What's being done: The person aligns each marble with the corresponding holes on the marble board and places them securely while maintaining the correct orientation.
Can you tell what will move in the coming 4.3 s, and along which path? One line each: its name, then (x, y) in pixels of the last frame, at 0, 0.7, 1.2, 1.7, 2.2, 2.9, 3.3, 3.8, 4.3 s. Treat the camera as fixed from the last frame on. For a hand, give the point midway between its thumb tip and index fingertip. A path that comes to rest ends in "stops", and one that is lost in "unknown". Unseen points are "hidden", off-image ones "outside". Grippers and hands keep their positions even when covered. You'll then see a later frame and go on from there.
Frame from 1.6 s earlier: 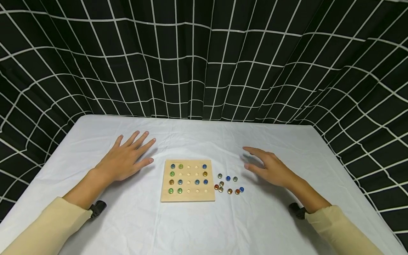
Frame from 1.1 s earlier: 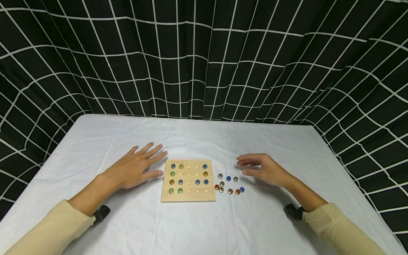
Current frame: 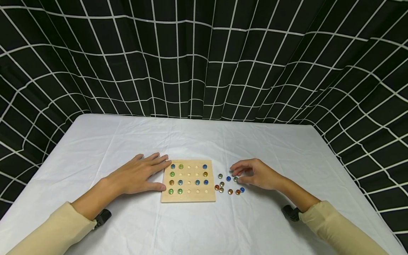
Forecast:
clear glass marble: (236, 179) (236, 179) (235, 179) (227, 178) (219, 181) (207, 189) stops
right hand: (237, 177) (236, 178) (236, 178) (229, 177) (221, 181) (208, 190) (207, 190) (219, 173) (229, 173)

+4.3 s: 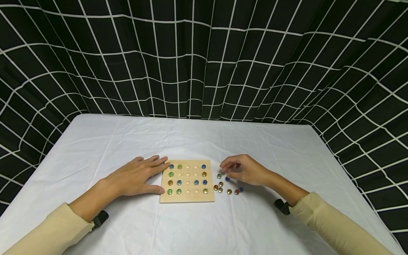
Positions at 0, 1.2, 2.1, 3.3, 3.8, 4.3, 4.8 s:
dark blue marble: (228, 178) (226, 177) (207, 183) (197, 190) stops
right hand: (228, 173) (227, 176) (209, 182) (198, 190) (211, 177) (219, 175) (219, 176)

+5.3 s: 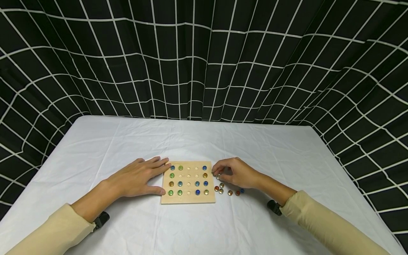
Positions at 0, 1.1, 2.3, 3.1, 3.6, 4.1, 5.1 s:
clear glass marble: (218, 176) (200, 182) (189, 192) stops
right hand: (219, 176) (201, 183) (191, 188) (227, 178) (240, 182) (244, 187) (242, 188)

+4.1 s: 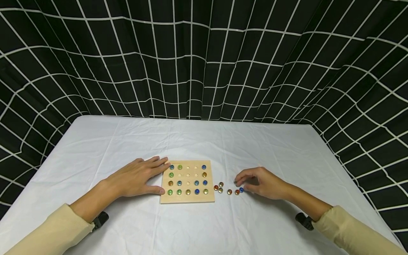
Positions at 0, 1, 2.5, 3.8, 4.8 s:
light blue marble: (242, 190) (239, 187) (203, 179) (188, 183) (188, 183)
right hand: (243, 186) (242, 187) (205, 179) (193, 176) (232, 182)

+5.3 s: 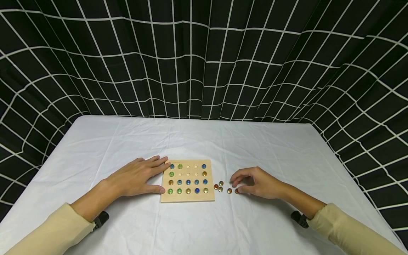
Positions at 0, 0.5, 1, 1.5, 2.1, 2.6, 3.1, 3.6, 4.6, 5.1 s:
red marble: (237, 191) (236, 191) (235, 189) (232, 185) (227, 178) (215, 174) (203, 171) (196, 172) stops
right hand: (238, 188) (238, 189) (236, 188) (234, 185) (228, 178) (217, 173) (205, 170) (198, 172) (201, 170) (218, 172)

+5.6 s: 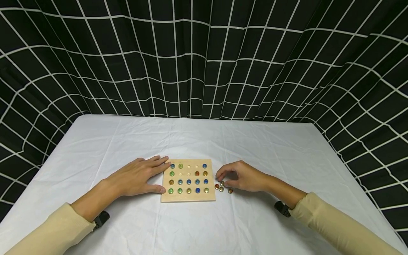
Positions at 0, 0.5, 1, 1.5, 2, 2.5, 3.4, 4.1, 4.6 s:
clear glass marble: (222, 183) (221, 182) (216, 173) (207, 165) (200, 166) (196, 166) stops
right hand: (224, 183) (223, 182) (219, 173) (210, 165) (202, 165) (199, 165) (210, 166) (228, 181) (233, 188)

